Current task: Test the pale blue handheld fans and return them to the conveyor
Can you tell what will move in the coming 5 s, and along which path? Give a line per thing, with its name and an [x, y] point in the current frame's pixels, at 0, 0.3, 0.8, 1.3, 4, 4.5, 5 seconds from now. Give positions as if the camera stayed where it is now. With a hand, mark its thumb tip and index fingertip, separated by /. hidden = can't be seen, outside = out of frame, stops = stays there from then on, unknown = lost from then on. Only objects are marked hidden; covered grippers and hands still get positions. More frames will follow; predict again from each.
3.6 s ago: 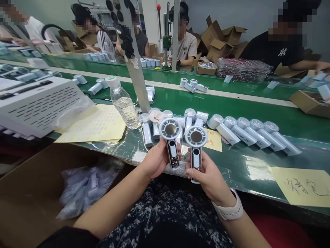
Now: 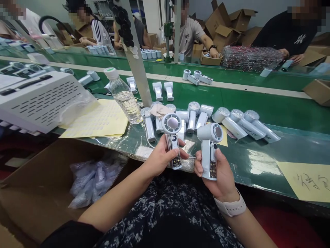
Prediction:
pale blue handheld fan: [173, 138] [181, 148] [179, 150] [192, 168] [301, 101] [310, 127] [310, 127]
pale blue handheld fan: [209, 147] [204, 155] [213, 158] [231, 183] [323, 99] [329, 123] [329, 123]
pale blue handheld fan: [158, 91] [158, 91] [158, 91] [158, 91] [158, 91] [158, 91] [159, 66]
pale blue handheld fan: [169, 90] [169, 90] [169, 90] [169, 90] [169, 90] [169, 90] [162, 56]
left hand: [183, 149]/[178, 141] [176, 141]/[178, 143] [188, 155]/[187, 148] [193, 166]/[193, 150] unknown
right hand: [215, 146]/[204, 153] [213, 150]/[195, 148] [215, 149]/[205, 157] [236, 162]/[223, 154] [290, 115]/[308, 103] [235, 93]/[239, 93] [178, 95]/[182, 96]

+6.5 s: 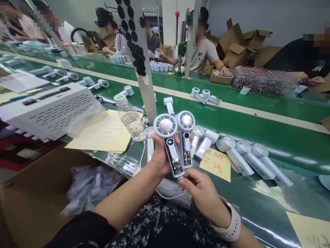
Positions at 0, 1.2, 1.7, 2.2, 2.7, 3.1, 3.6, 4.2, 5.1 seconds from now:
pale blue handheld fan: [170, 141] [165, 147] [171, 152] [182, 151] [189, 152] [191, 153] [187, 153] [186, 152] [190, 161]
pale blue handheld fan: [186, 136] [181, 140] [187, 144] [217, 156] [219, 166] [216, 163] [215, 164] [217, 163] [216, 172]
white charging cable: [166, 197] [171, 200] [176, 206] [182, 186] [182, 186] [182, 186] hidden hidden hidden
left hand: [154, 135]/[177, 145] [148, 140]/[172, 150] [152, 149]/[180, 152] [181, 158]/[191, 150] [198, 171]/[193, 161] [191, 170]/[193, 156] [191, 166]/[191, 154] [190, 163]/[191, 160] [185, 155]/[191, 154]
right hand: [177, 180]/[182, 188] [187, 178]/[188, 192] [191, 175]/[188, 189] [200, 175]/[202, 159] [213, 177]/[208, 170] [210, 172]/[206, 166] [209, 172]/[206, 168] [214, 168]/[206, 166] [224, 166]/[207, 165]

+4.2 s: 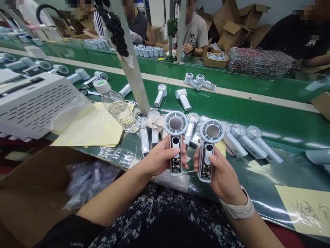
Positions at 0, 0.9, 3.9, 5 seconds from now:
pale blue handheld fan: [176, 138] [181, 147] [259, 131] hidden
pale blue handheld fan: [209, 147] [208, 155] [275, 149] hidden
pale blue handheld fan: [161, 95] [161, 95] [161, 95] [186, 102]
pale blue handheld fan: [183, 99] [183, 99] [183, 99] [196, 97]
left hand: [181, 150]/[183, 147] [177, 142]/[184, 141] [260, 152]/[237, 104] [105, 161]/[108, 160]
right hand: [207, 152]/[199, 152] [216, 149]/[200, 150] [241, 152]/[276, 127] [183, 105]/[186, 103]

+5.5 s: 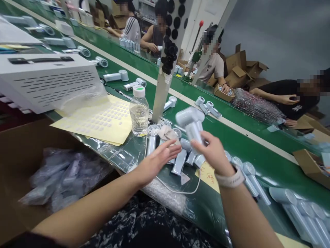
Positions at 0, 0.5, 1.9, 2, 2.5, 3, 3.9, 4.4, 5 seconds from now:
pale blue handheld fan: [190, 125] [185, 163] [179, 152] [178, 153] [174, 152] [148, 134] [163, 152] [166, 155] [166, 155]
pale blue handheld fan: [199, 123] [200, 165] [197, 150] [195, 150] [194, 150] [167, 131] [178, 143] [182, 150] [183, 149]
white charging cable: [178, 192] [201, 195] [177, 214] [181, 214] [177, 212] [177, 196] hidden hidden hidden
beige wiping cloth: [169, 134] [169, 134] [169, 134] [169, 134] [169, 134] [169, 134] [173, 175] [174, 183] [173, 184]
left hand: [172, 148]/[180, 147] [190, 165]/[193, 163] [175, 149]/[187, 161] [173, 147]/[187, 160] [170, 149]/[185, 162] [140, 134]/[163, 143] [157, 144]/[173, 156] [160, 146]/[175, 161] [160, 149]/[175, 163]
right hand: [190, 141]/[189, 136] [205, 165]/[208, 180] [182, 188]/[178, 200] [185, 190]/[180, 201] [190, 184]/[186, 201] [192, 186]/[198, 201] [174, 169]/[171, 168] [177, 180]/[169, 176] [176, 181]/[168, 176]

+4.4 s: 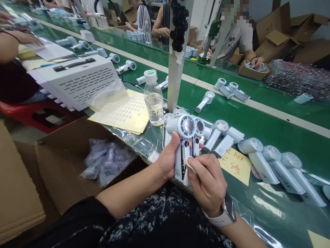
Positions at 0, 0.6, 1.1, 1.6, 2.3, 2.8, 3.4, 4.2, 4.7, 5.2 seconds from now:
pale blue handheld fan: [180, 141] [181, 140] [176, 139] [186, 131] [208, 143] [206, 143] [201, 141] [198, 141] [201, 145] [200, 146]
pale blue handheld fan: [197, 134] [198, 133] [191, 139] [232, 147] [252, 161] [248, 161] [240, 161] [235, 161] [232, 163] [231, 167]
beige wiping cloth: [189, 167] [188, 168] [200, 173] [218, 139] stops
left hand: [172, 130]/[190, 146] [172, 133]/[190, 149] [165, 125]/[185, 143] [185, 132]/[193, 127] [217, 165]/[215, 145] [215, 161]/[212, 144] [210, 155]/[206, 142] [206, 156]/[205, 143] [211, 163]/[206, 150] [209, 165]/[205, 150]
right hand: [192, 165]/[183, 160] [192, 166]/[182, 160] [206, 154]/[207, 150] [212, 167]/[213, 149] [243, 173]/[237, 162] [240, 171]/[233, 162] [237, 166]/[227, 163] [234, 163]/[225, 161] [231, 166]/[221, 164] [231, 167]/[221, 167]

